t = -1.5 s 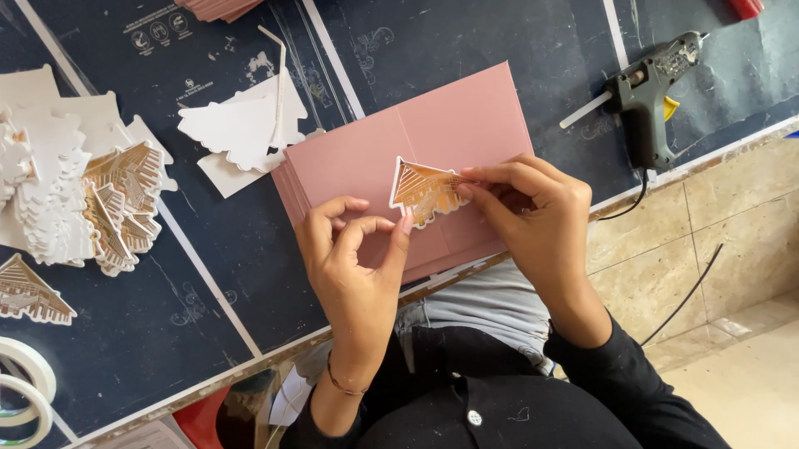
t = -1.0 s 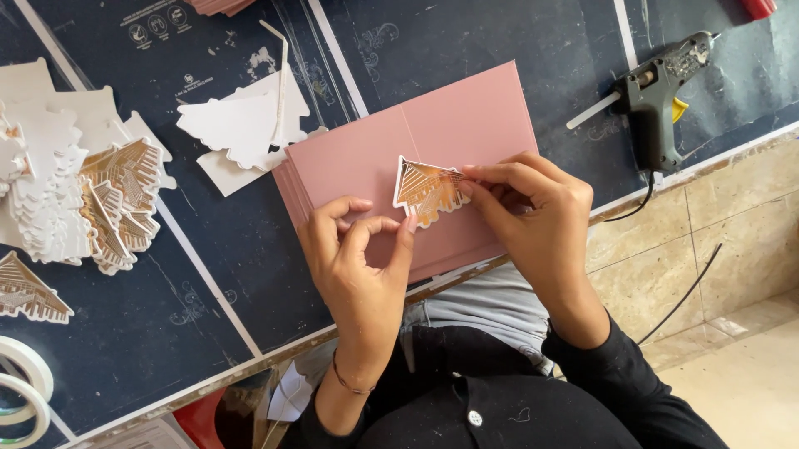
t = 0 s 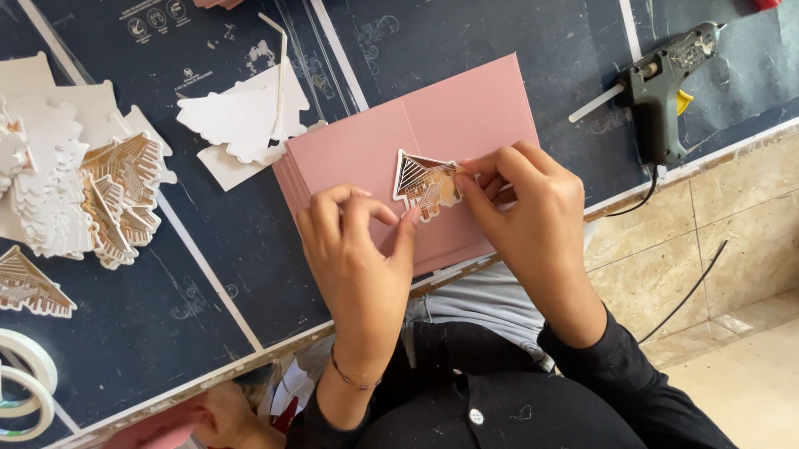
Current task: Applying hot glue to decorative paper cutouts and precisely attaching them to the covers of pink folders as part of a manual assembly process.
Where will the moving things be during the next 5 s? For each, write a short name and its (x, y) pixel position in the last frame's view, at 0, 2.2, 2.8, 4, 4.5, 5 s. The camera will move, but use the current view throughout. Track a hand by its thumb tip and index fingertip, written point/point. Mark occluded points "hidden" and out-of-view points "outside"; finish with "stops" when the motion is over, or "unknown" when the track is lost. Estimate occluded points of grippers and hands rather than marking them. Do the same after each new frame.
black hot glue gun: (659, 90) (659, 90) (666, 82) (611, 260) (510, 270) (516, 267)
gold and white house cutout: (426, 183) (415, 237) hidden hidden hidden hidden
gold and white house cutout: hidden hidden hidden (232, 212) (386, 218) (397, 231)
pink folder: hidden outside (419, 201) stops
left hand: (417, 208)/(385, 223) outside (353, 236)/(352, 230) (215, 252)/(179, 251) (368, 259)/(368, 251) (377, 267)/(380, 259)
right hand: (464, 174)/(469, 172) (652, 130)/(696, 99) (648, 102)/(690, 82) (558, 261)/(549, 233) (485, 265)/(498, 252) (493, 261)/(507, 250)

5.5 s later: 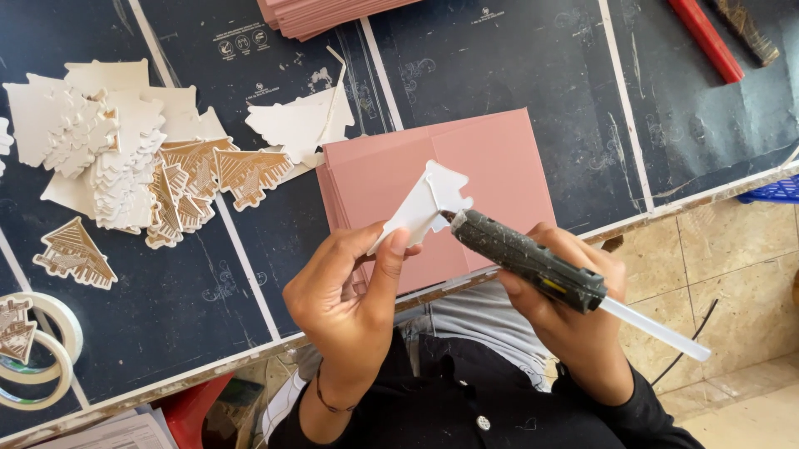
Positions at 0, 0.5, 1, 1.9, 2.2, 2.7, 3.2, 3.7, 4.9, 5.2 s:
black hot glue gun: (524, 259) (550, 250) (545, 252) (660, 124) stops
gold and white house cutout: (427, 203) (428, 204) (430, 205) (424, 179) (437, 176) (483, 177) (454, 205) (451, 208) stops
left hand: (401, 237)/(396, 229) (404, 235)/(401, 227) (402, 239)/(400, 232) (405, 216)/(398, 209) (427, 214)/(424, 219) (439, 224)/(429, 224) (440, 224)/(423, 237) stops
right hand: (499, 273)/(516, 269) (516, 264)/(531, 258) (515, 263)/(537, 263) (640, 151)/(699, 114) (430, 250)/(444, 219) (527, 184)/(537, 180) (487, 205)/(500, 196) (482, 206)/(496, 202) stops

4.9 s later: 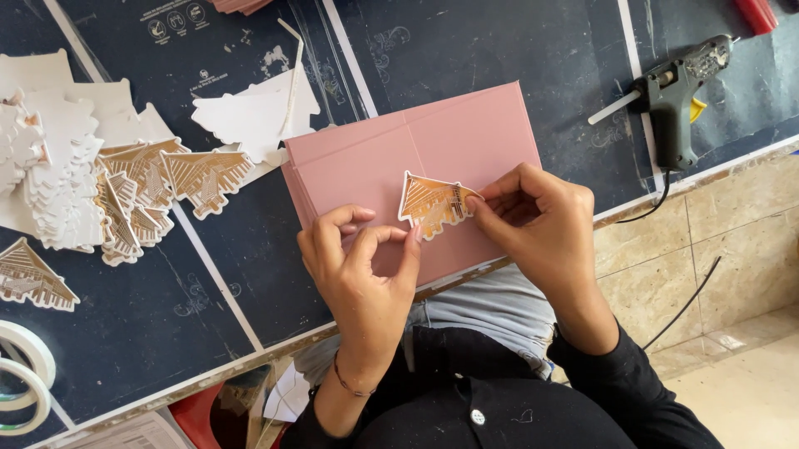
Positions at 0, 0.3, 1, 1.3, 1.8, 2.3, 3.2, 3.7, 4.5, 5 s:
pink folder: hidden hidden hidden hidden hidden hidden outside outside outside (449, 189)
left hand: (417, 224)/(400, 243) (417, 224)/(400, 243) (418, 223)/(399, 245) (418, 224)/(399, 246) (420, 227)/(394, 250) (456, 242)/(320, 102) (522, 205)/(499, 91) unknown
right hand: (470, 201)/(484, 197) (467, 202)/(484, 197) (468, 202)/(483, 197) (469, 203)/(482, 198) (468, 201)/(483, 198) (495, 187)/(539, 159) (678, 145)/(708, 141) (645, 145)/(702, 122) (651, 132)/(699, 92) (657, 116)/(700, 107)

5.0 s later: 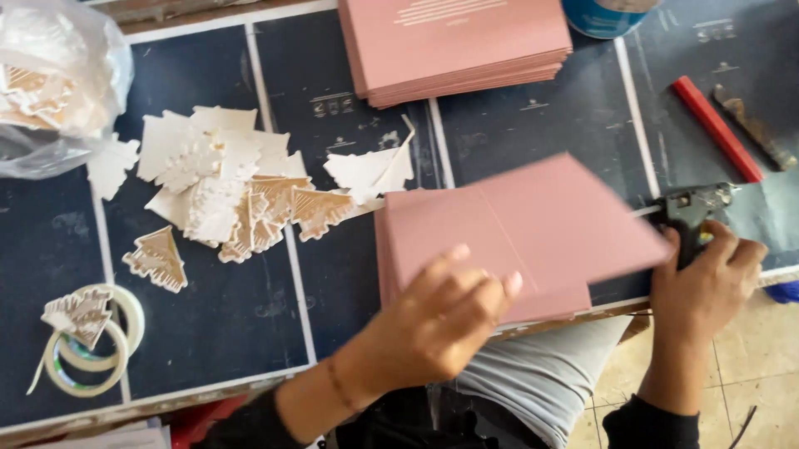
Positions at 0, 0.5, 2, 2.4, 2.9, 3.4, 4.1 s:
black hot glue gun: (689, 212) (688, 211) (682, 269) (552, 312) (543, 300) (534, 313) (551, 296)
gold and white house cutout: hidden hidden (351, 261) (450, 266) (462, 273) (458, 258) (461, 264)
pink folder: (518, 237) (486, 249) stops
left hand: (498, 299)/(508, 278) (356, 218)/(327, 181) (343, 273)/(338, 268) (435, 280)/(437, 280) (454, 290)/(451, 275) (439, 275)/(439, 263) (447, 280)/(445, 265)
right hand: (675, 228)/(710, 226) (677, 229)/(711, 224) (669, 294)/(652, 283) (525, 319)/(530, 317) (516, 309)/(530, 310) (509, 324)/(533, 324) (525, 303)/(544, 305)

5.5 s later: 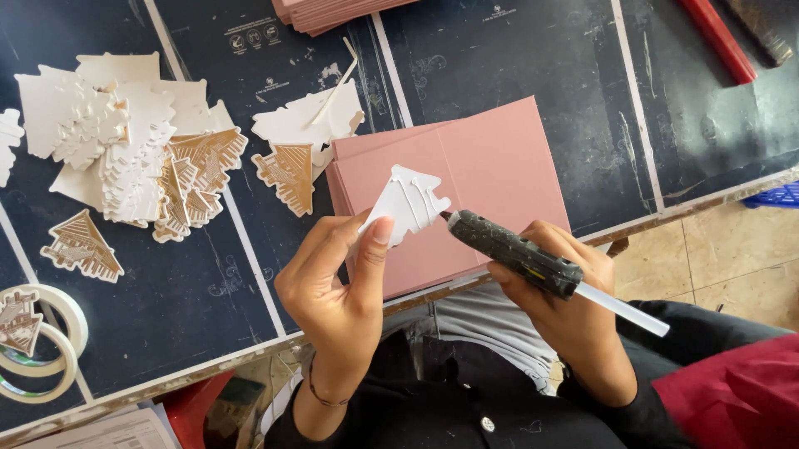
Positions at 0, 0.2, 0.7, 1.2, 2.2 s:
black hot glue gun: (514, 253) (594, 201) (659, 134) stops
gold and white house cutout: (407, 205) (413, 198) (431, 187) (452, 182) (457, 205)
left hand: (384, 224)/(383, 214) (389, 218)/(390, 205) (420, 214)/(409, 211) (449, 213)/(436, 226) (434, 232)/(424, 237)
right hand: (493, 260)/(523, 269) (569, 209)/(594, 221) (636, 163)/(677, 127) (465, 241)/(469, 221) (490, 208)/(492, 195)

